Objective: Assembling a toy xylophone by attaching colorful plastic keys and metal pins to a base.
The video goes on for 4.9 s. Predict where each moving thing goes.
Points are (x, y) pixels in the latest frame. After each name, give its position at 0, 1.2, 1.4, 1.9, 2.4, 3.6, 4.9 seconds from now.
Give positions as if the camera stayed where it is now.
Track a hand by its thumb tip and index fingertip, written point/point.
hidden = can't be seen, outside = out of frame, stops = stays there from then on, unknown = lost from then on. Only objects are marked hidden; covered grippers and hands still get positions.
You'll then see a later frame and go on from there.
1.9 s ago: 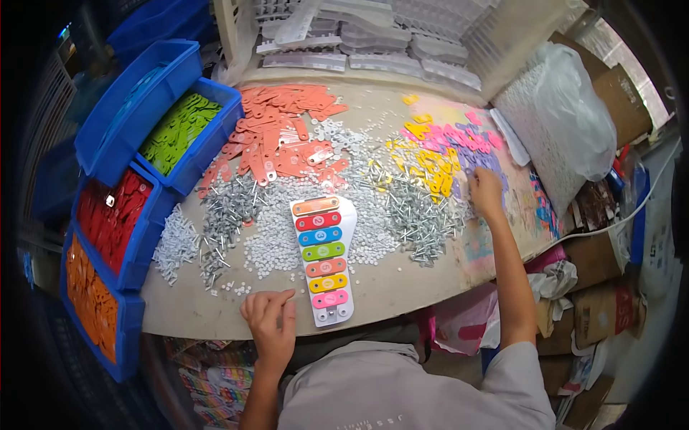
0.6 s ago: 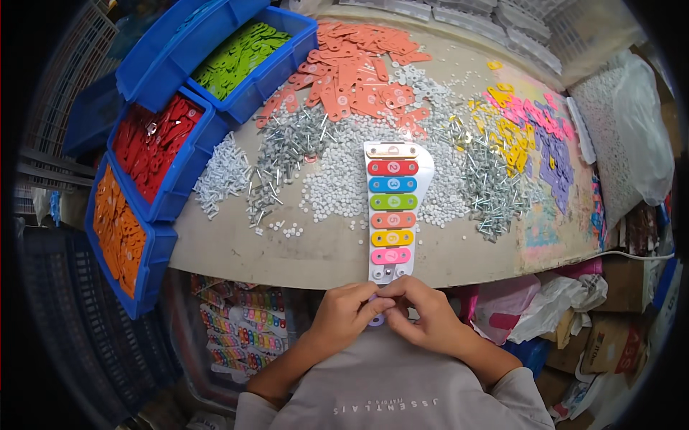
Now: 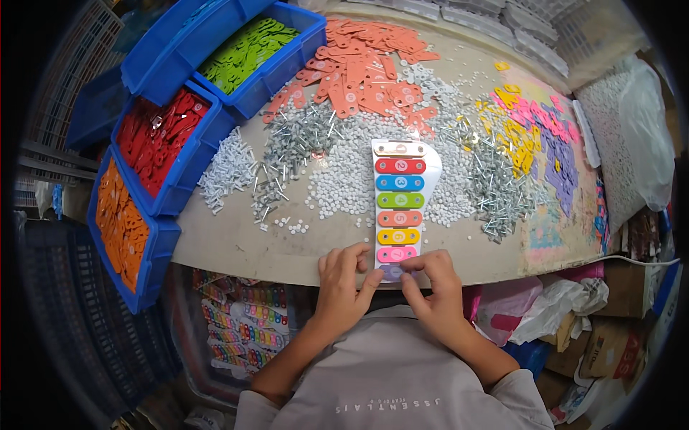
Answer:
left hand: (380, 271)/(369, 248) (232, 193)/(231, 187) (235, 189)/(232, 185) (253, 186)/(252, 182) (365, 154)/(369, 153) (394, 149)/(380, 158) (255, 163)/(252, 160)
right hand: (409, 277)/(407, 265) (436, 257)/(439, 257) (523, 223)/(526, 222) (530, 217)/(533, 214) (488, 173)/(490, 170) (420, 153)/(429, 165) (539, 201)/(539, 203)

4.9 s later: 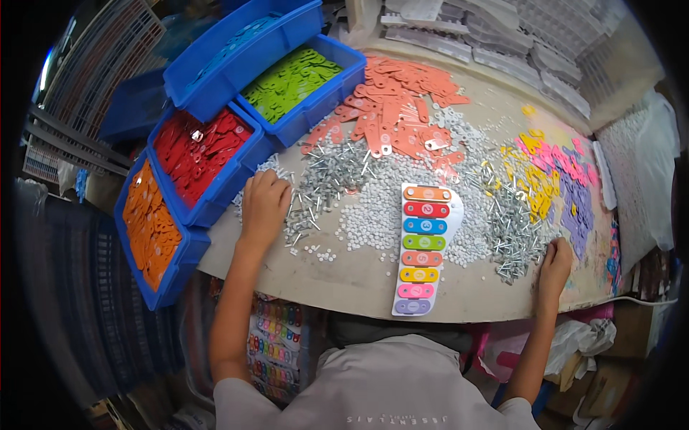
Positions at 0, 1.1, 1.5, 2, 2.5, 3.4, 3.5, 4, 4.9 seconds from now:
left hand: (290, 190)/(287, 187) (271, 206)/(268, 205) (343, 219)/(347, 216) (400, 207)/(406, 202) (408, 205)/(402, 199) (319, 160)/(316, 154) (293, 167)/(291, 162) (284, 176)/(282, 176) (402, 224)/(405, 223)
right hand: (553, 244)/(554, 246) (458, 214)/(455, 214) (443, 210)/(453, 204) (438, 210)/(452, 196) (436, 210)/(451, 194) (518, 219)/(520, 217) (551, 231)/(551, 231) (552, 251)/(554, 248) (451, 229)/(448, 229)

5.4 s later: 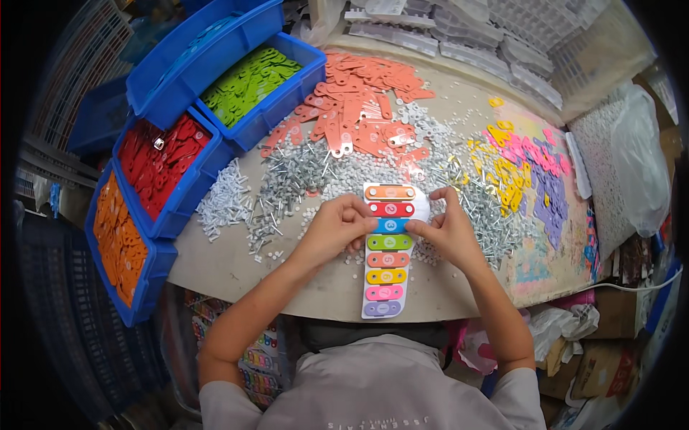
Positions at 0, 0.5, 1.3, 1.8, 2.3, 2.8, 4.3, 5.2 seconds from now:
left hand: (376, 222)/(371, 214) (388, 223)/(373, 202) (254, 189)/(250, 186) (291, 214)/(295, 211) (369, 244)/(372, 241) (376, 241)/(364, 222) (242, 203)/(240, 201) (370, 267)/(374, 262)
right hand: (412, 222)/(427, 206) (410, 224)/(420, 202) (531, 241)/(536, 233) (535, 235)/(535, 235) (418, 246)/(416, 246) (412, 243)/(420, 243) (535, 237)/(541, 229) (539, 238)/(541, 240)

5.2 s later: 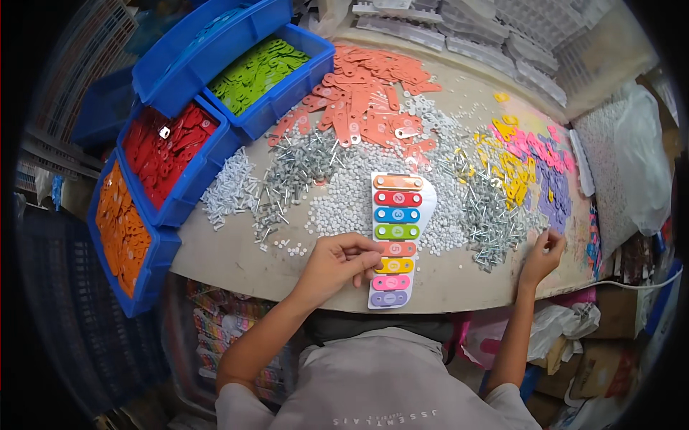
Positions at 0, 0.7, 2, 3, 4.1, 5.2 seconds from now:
left hand: (375, 256)/(379, 251) (385, 247)/(373, 226) (296, 199)/(294, 197) (309, 237)/(305, 233) (377, 268)/(370, 247) (343, 265)/(337, 245)
right hand: (543, 232)/(545, 234) (418, 248)/(425, 247) (439, 252)/(439, 265) (530, 223)/(530, 222) (411, 268)/(411, 267) (506, 231)/(505, 233)

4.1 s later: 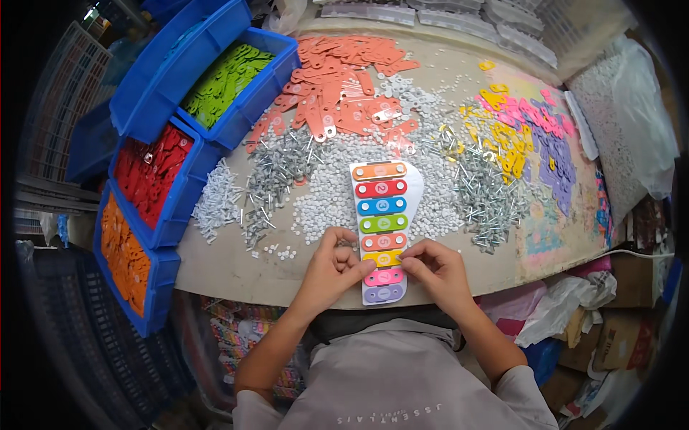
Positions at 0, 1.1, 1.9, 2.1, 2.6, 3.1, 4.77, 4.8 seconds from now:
left hand: (369, 262)/(362, 241) (334, 263)/(328, 242) (232, 207)/(229, 205) (222, 205)/(220, 206) (356, 282)/(352, 276) (371, 279)/(366, 263) (229, 221)/(227, 221) (228, 222)/(226, 221)
right hand: (405, 259)/(405, 258) (505, 208)/(505, 210) (476, 231)/(478, 233) (439, 249)/(443, 248) (404, 281)/(408, 278) (400, 277)/(411, 273) (530, 218)/(532, 214) (530, 217)/(531, 213)

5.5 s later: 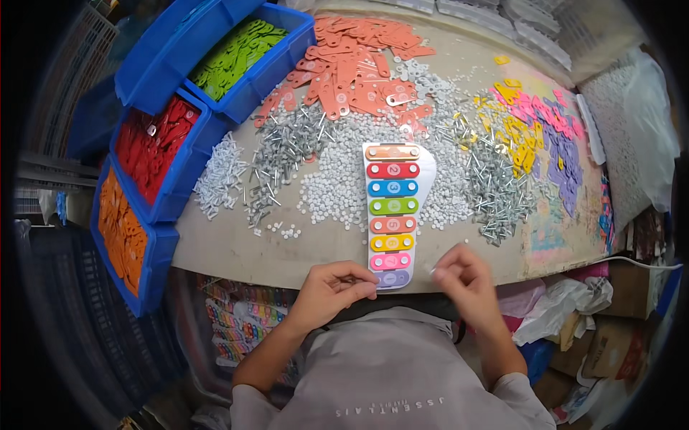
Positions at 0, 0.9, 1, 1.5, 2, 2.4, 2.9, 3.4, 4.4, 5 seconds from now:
white toy xylophone with colorful keys: (394, 214) (403, 212) (406, 210) (383, 213) (237, 308) (220, 296) hidden hidden hidden hidden
empty white xylophone base: (591, 129) (591, 129) (591, 129) (591, 129) (591, 129) (591, 129) (591, 129) (594, 134) (397, 242) (401, 216)
left hand: (370, 286)/(375, 279) (396, 277)/(384, 250) (396, 276)/(384, 254) (385, 311)/(367, 257) (259, 319)/(234, 319) (228, 306)/(213, 303) (329, 278)/(320, 284) (341, 263)/(336, 268) (372, 262)/(356, 225) (387, 230)/(365, 202)
right hand: (442, 267)/(445, 269) (413, 276)/(419, 267) (412, 274)/(414, 263) (391, 309)/(392, 292) (344, 293)/(339, 284) (370, 261)/(371, 261) (387, 251)/(390, 250) (577, 122)/(581, 117) (417, 231)/(410, 224) (473, 201)/(477, 195)

